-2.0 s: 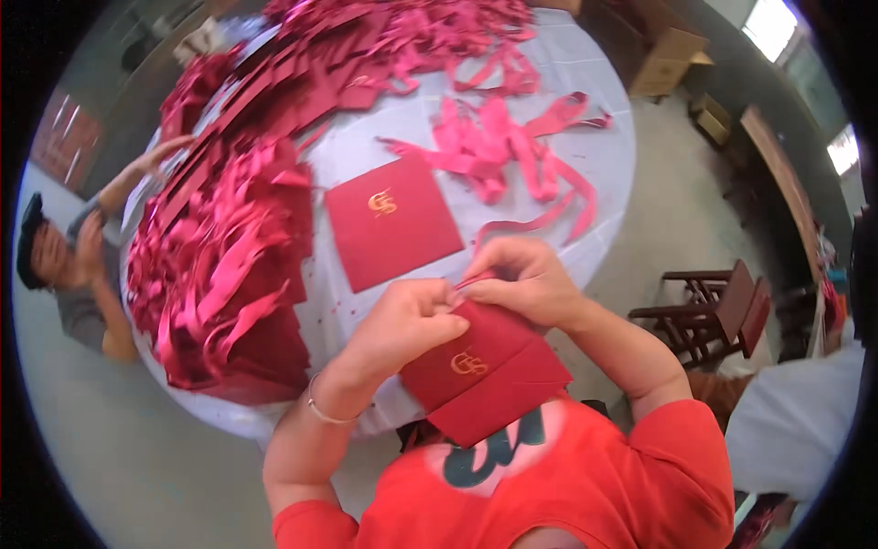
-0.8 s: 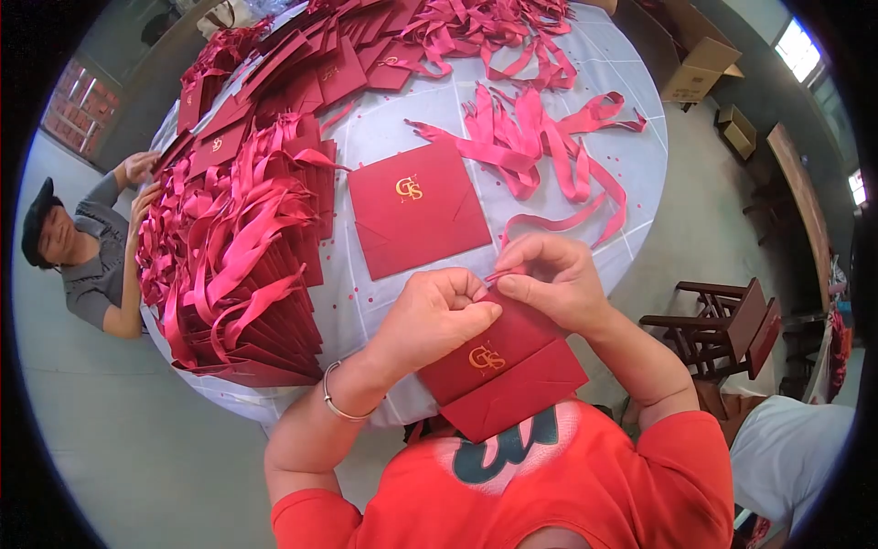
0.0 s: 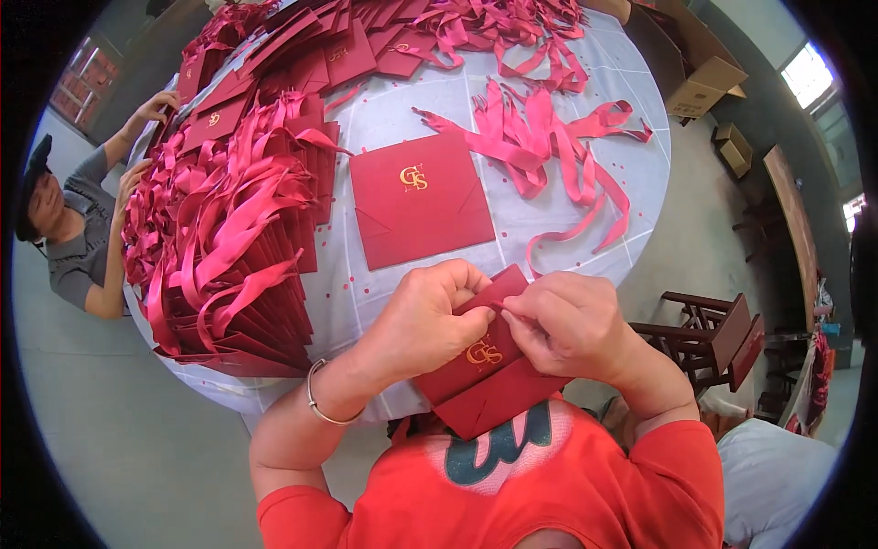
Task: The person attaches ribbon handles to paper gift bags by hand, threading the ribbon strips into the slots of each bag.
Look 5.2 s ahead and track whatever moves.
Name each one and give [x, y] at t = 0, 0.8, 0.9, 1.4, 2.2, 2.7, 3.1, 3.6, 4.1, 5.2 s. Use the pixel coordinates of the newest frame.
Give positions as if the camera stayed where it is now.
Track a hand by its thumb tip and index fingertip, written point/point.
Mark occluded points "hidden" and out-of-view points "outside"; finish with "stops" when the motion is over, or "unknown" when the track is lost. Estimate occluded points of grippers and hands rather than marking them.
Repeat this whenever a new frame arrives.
red paper gift bag with gold logo: [494, 362] [486, 384] [483, 379] [487, 366] [521, 400] [530, 409] [504, 372] [493, 354] [494, 361] [495, 351]
pink satin ribbon strip: [538, 240] [565, 254] [568, 250] [486, 295] [523, 302] [535, 292] [547, 313] [565, 303] [584, 309] [492, 251]
left hand: [488, 313]/[491, 301] [485, 311]/[486, 295] [475, 308]/[479, 292] [465, 307]/[468, 293] [499, 360]/[485, 336] [518, 341]/[502, 330] [494, 308]/[485, 293] [488, 294]/[485, 278] [491, 298]/[492, 288] [461, 295]/[471, 289]
right hand: [516, 311]/[522, 306] [507, 326]/[513, 317] [500, 321]/[503, 310] [493, 280]/[475, 272] [461, 313]/[433, 318] [478, 212]/[473, 198] [480, 172]/[482, 162] [599, 322]/[594, 298] [644, 304]/[632, 283] [516, 280]/[512, 268]

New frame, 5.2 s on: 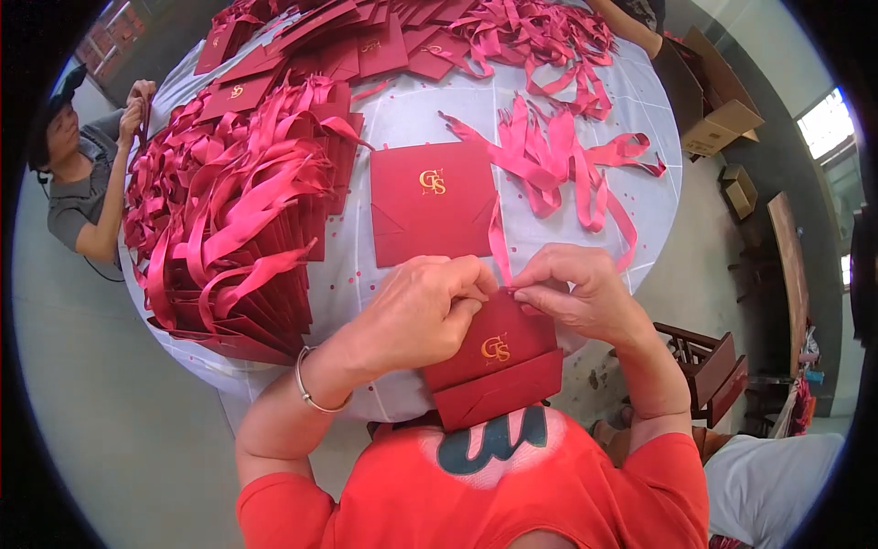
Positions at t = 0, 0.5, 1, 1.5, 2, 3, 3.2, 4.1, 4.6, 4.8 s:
red paper gift bag with gold logo: [494, 361] [504, 359] [510, 359] [511, 361] [505, 358] [502, 366] [502, 364] [517, 367] stops
pink satin ribbon strip: [502, 264] [530, 286] [530, 287] [527, 289] [534, 278] [519, 253] [528, 344] [530, 353] [521, 340] [517, 339]
left hand: [467, 303]/[478, 298] [465, 309]/[481, 301] [478, 307]/[483, 320] [487, 331]/[489, 334] [482, 321]/[485, 315] [458, 323]/[484, 313] [461, 320]/[476, 305] [486, 343]/[480, 315] [491, 335]/[498, 325] [485, 330]/[494, 315]
right hand: [522, 295]/[520, 283] [545, 298]/[542, 293] [544, 294]/[542, 292] [541, 296]/[540, 292] [531, 332]/[532, 322] [492, 319]/[497, 309] [495, 299]/[496, 291] [468, 276]/[471, 255] [476, 247]/[484, 231] [490, 232]/[496, 218]

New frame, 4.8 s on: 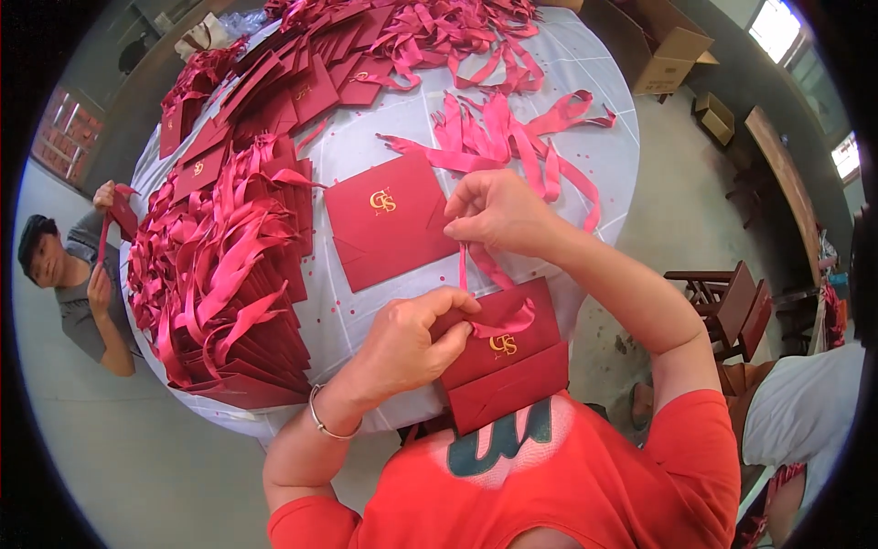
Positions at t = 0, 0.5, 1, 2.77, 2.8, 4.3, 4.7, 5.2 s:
pink satin ribbon strip: [503, 327] [502, 311] [501, 306] [482, 299] [482, 299] [491, 324] [491, 309] [490, 307]
left hand: [465, 326]/[470, 310] [467, 326]/[464, 313] [468, 322]/[467, 308] [463, 328]/[463, 305] [465, 326]/[464, 304] [448, 335]/[443, 318] [451, 334]/[447, 315] [451, 326]/[442, 307]
right hand: [450, 232]/[452, 218] [460, 202]/[461, 206] [463, 219]/[471, 214] [432, 210]/[441, 208] [431, 211]/[441, 208] [425, 214]/[435, 204] [440, 187]/[453, 177] [562, 245]/[569, 248]

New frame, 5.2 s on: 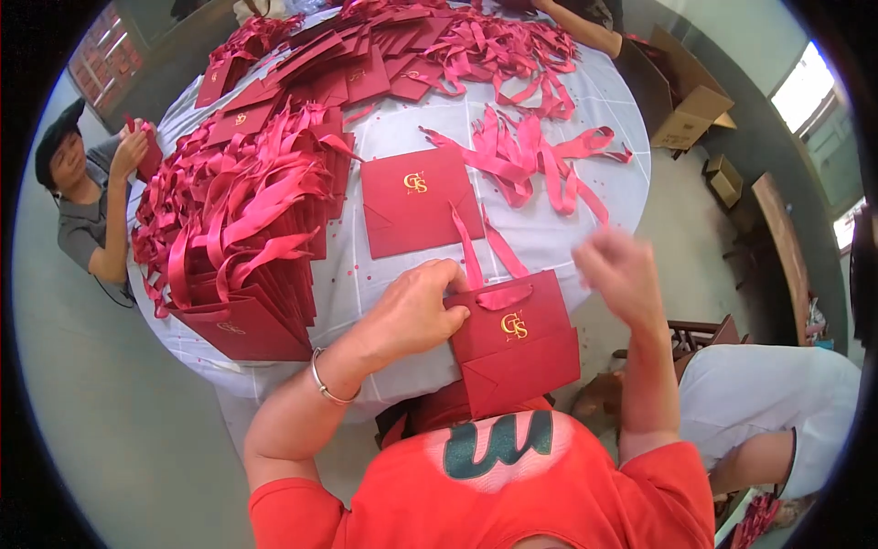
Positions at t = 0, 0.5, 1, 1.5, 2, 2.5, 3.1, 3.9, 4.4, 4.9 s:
red paper gift bag with gold logo: [513, 342] [557, 300] [498, 280] [516, 271] [517, 275] [483, 316] [478, 341] [485, 333] stops
pink satin ribbon strip: [503, 296] [536, 259] [474, 196] [477, 193] [477, 196] [481, 222] [479, 237] [485, 231] stops
pink satin ribbon strip: hidden hidden hidden hidden [566, 189] [581, 189] [541, 217] [547, 212] [549, 218] [552, 228]
left hand: [463, 308]/[459, 289] [468, 296]/[458, 279] [430, 238]/[427, 236] [457, 278]/[455, 257] [461, 276]/[459, 254] [428, 281]/[446, 264] [460, 290]/[465, 283] [474, 292]/[485, 294] [481, 287]/[489, 291] [482, 290]/[494, 288]
right hand: [578, 248]/[583, 254] [617, 303]/[615, 291] [505, 346]/[484, 329] [522, 368]/[520, 311] [576, 176]/[594, 179] [586, 172]/[589, 173] [510, 295]/[505, 282] [506, 277]/[511, 261] [515, 287]/[520, 272] [519, 298]/[515, 282]

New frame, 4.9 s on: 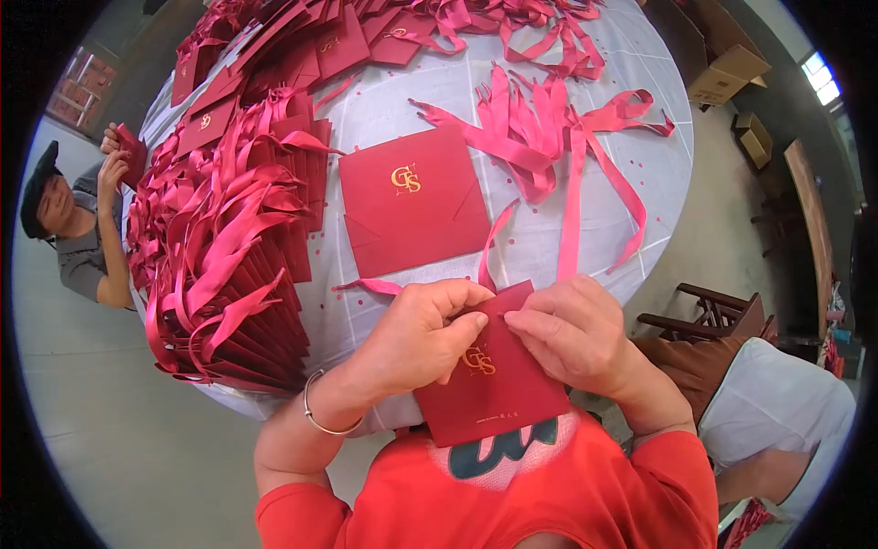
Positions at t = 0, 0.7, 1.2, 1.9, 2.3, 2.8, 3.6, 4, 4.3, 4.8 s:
pink satin ribbon strip: [490, 244] [484, 245] [377, 290] [379, 290] [393, 292] [394, 288] stops
pink satin ribbon strip: [569, 240] [565, 228] [533, 315] [545, 321] [567, 301] [567, 301] [566, 299] [560, 305] [552, 313] [561, 369]
left hand: [482, 318]/[498, 311] [482, 316]/[496, 311] [486, 319]/[474, 291] [484, 322]/[473, 299] [494, 330]/[492, 308] [494, 327]/[495, 313] [498, 329]/[497, 318] [498, 326]/[495, 320] [496, 319]/[493, 313] [500, 316]/[494, 304]
right hand: [527, 326]/[521, 317] [507, 324]/[510, 313] [506, 307]/[498, 295] [491, 307]/[479, 279] [480, 219]/[485, 198] [501, 188]/[504, 178] [491, 224]/[510, 226] [496, 211]/[513, 215] [560, 315]/[555, 286] [634, 413]/[614, 388]

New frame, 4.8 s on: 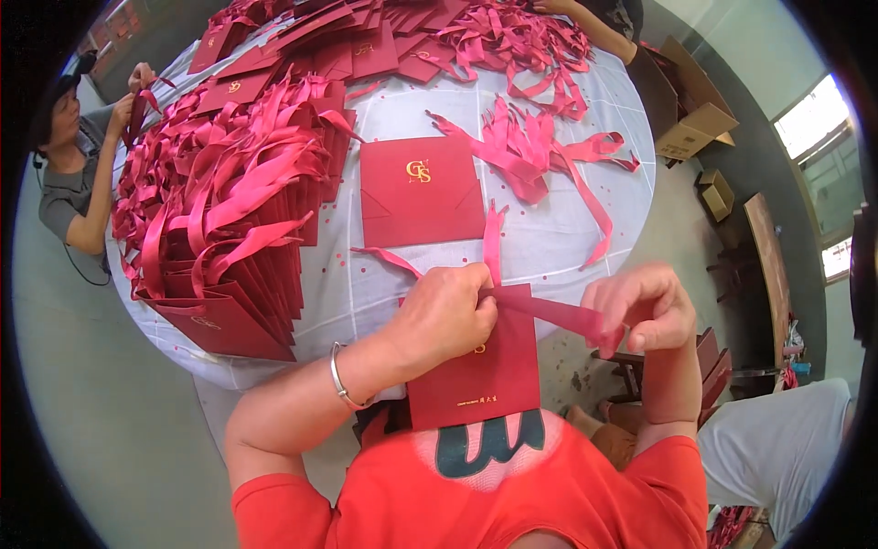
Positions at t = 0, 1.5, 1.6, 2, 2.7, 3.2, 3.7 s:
red paper gift bag with gold logo: [475, 360] [502, 346] stops
pink satin ribbon strip: [394, 259] [494, 223] [493, 223] [490, 225] stops
pink satin ribbon strip: [556, 313] [511, 256] [508, 257] [506, 266] [501, 270] [501, 266] [507, 264]
left hand: [487, 297]/[481, 289] [448, 293]/[464, 294] [447, 294]/[463, 297] [442, 306]/[462, 309] [458, 317]/[465, 323] [464, 319]/[460, 319] [464, 303]/[462, 309]
right hand: [620, 350]/[601, 324] [520, 282]/[525, 270] [517, 287]/[520, 274] [493, 312]/[488, 291] [500, 303]/[506, 293] [497, 309]/[500, 294] [497, 315]/[504, 303]

